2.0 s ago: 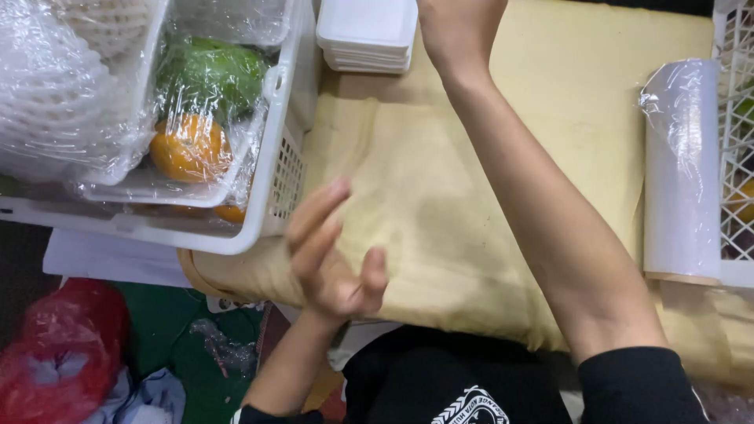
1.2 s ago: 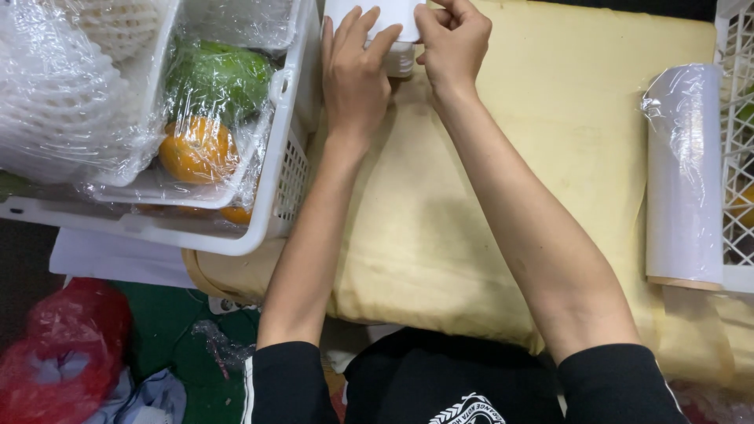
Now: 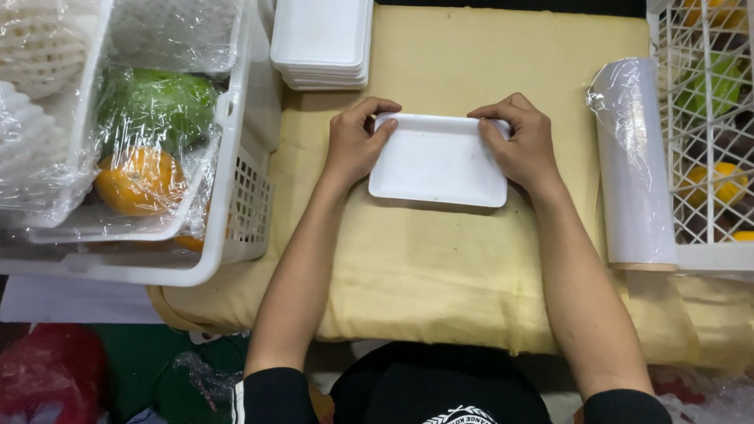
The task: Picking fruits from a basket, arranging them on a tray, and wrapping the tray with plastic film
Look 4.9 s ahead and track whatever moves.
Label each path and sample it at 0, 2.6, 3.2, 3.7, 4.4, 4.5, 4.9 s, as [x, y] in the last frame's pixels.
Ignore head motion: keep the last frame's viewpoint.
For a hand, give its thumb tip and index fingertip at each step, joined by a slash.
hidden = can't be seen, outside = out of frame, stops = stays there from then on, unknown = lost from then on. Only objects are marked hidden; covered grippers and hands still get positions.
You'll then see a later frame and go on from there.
green starfruit: hidden outside [416, 117] [399, 146] [402, 158] stops
left hand: [394, 122]/[400, 109] [715, 106]/[732, 51] [408, 112]/[397, 114] [388, 125]/[380, 134] [396, 137]/[381, 147] stops

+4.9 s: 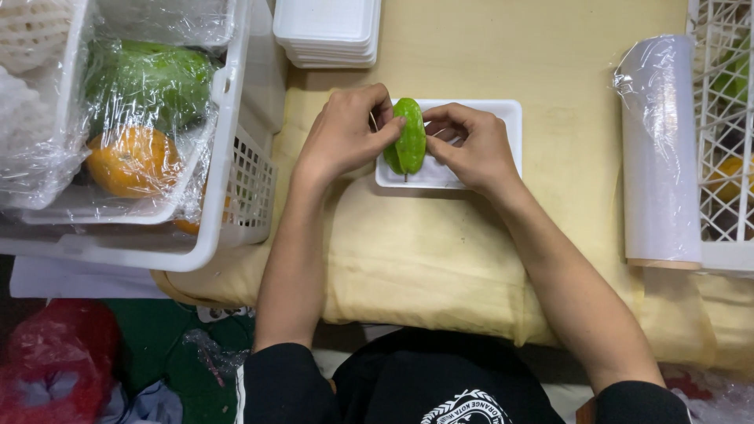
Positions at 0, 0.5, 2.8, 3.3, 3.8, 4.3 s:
greenish-yellow orange: hidden hidden hidden hidden outside [480, 88]
left hand: [400, 122]/[385, 126] [390, 122]/[396, 100] outside outside [750, 91]/[747, 11] [464, 110]/[477, 67]

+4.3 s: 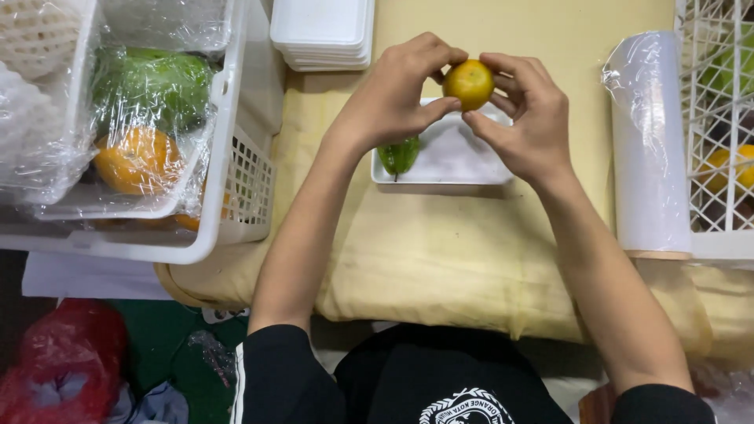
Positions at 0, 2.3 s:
greenish-yellow orange: [469, 85] [440, 120]
left hand: [455, 107]/[466, 65] outside/[752, 32]
right hand: [466, 113]/[484, 60] outside/[731, 20]

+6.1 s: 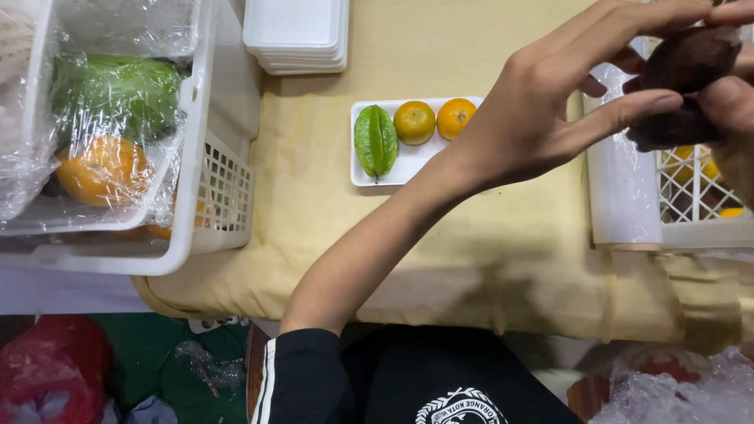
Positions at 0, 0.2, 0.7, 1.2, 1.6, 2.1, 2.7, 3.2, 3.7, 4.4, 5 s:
small dark brown salak fruit: [692, 60] [650, 62] [442, 119] [424, 155] [422, 157] [420, 159] [421, 159] [421, 159] [412, 161] stops
pointed dark brown salak fruit: [674, 126] [634, 127] [537, 129] [460, 157] stops
roll of plastic film: [622, 151] [622, 151] [622, 151] [622, 151] [622, 151] [622, 151] [622, 151] [622, 151] [603, 143] [611, 123] [614, 141]
left hand: [673, 104]/[692, 22] [634, 92]/[648, 13] [441, 125]/[444, 102] [417, 173]/[419, 147] [418, 178]/[411, 146] [412, 172]/[412, 151] [411, 170]/[414, 148] [423, 153]/[425, 148] [600, 175]/[587, 129] [591, 96]/[580, 81] [543, 82]/[537, 87]
right hand: [715, 89]/[684, 65] [671, 103]/[687, 12] [545, 119]/[552, 100] [463, 171]/[463, 141] [457, 170]/[459, 145] [465, 169]/[461, 147] [468, 167]/[464, 145] [516, 154]/[516, 136] [629, 141]/[651, 103] [601, 151]/[636, 82] [595, 151]/[633, 113]

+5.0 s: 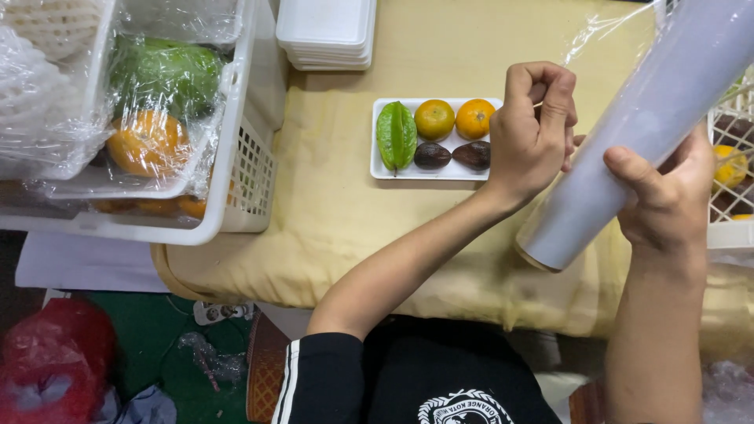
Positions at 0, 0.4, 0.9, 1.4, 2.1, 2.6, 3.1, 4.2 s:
roll of plastic film: [641, 122] [640, 124] [635, 120] [608, 120] [579, 140] [596, 143] [608, 140] [635, 141]
left hand: [568, 78]/[560, 84] [548, 79]/[542, 80] [526, 67]/[516, 66] [431, 49]/[426, 57] [310, 64]/[312, 73] [295, 85]/[296, 90] [293, 101]/[323, 88] [282, 124]/[278, 82]
right hand: [613, 148]/[650, 115] [620, 146]/[648, 101] [595, 151]/[635, 104] [580, 168]/[566, 136] [561, 155]/[552, 136] [583, 143]/[578, 121] [602, 132]/[602, 119] [657, 113]/[630, 108]

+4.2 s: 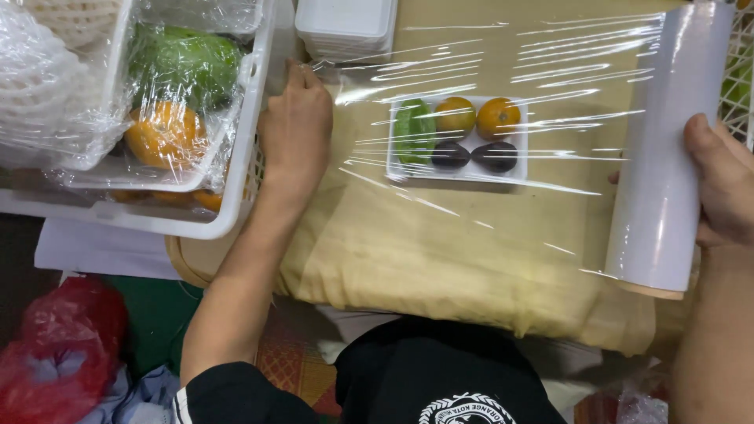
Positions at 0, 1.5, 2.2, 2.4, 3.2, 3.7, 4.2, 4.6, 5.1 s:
white foam tray: [457, 139] [457, 139] [457, 139] [457, 139] [462, 137] [463, 136] [472, 126] [490, 118] [492, 122]
green starfruit: [413, 133] [413, 133] [413, 133] [413, 133] [413, 133] [413, 133] [426, 119] [441, 113] [446, 122]
greenish-yellow orange: [455, 118] [455, 118] [455, 118] [455, 118] [455, 118] [455, 118] [471, 106] [488, 99] [494, 108]
bright orange: [498, 119] [498, 119] [498, 119] [498, 119] [498, 119] [498, 119] [516, 108] [538, 97] [543, 98]
small dark brown salak fruit: [450, 155] [450, 155] [450, 155] [450, 155] [450, 155] [450, 155] [466, 148] [481, 143] [484, 150]
pointed dark brown salak fruit: [495, 157] [495, 157] [495, 157] [495, 157] [495, 157] [495, 157] [513, 148] [531, 142] [536, 142]
roll of plastic film: [669, 148] [642, 154] [640, 155] [637, 155] [622, 151] stops
left hand: [299, 116]/[297, 72] [322, 119]/[318, 98] [388, 101]/[343, 61] [443, 125]/[384, 74] [441, 139]/[394, 98] [440, 140]/[393, 98] [453, 141]/[394, 85] [454, 130]/[437, 90] [459, 140]/[464, 123]
right hand: [698, 120]/[666, 112] [626, 129]/[685, 86] [615, 138]/[680, 87] [613, 135]/[691, 78] [520, 142]/[546, 111] [519, 139]/[543, 106] [542, 141]/[563, 99] [558, 129]/[586, 92] [566, 128]/[591, 90]

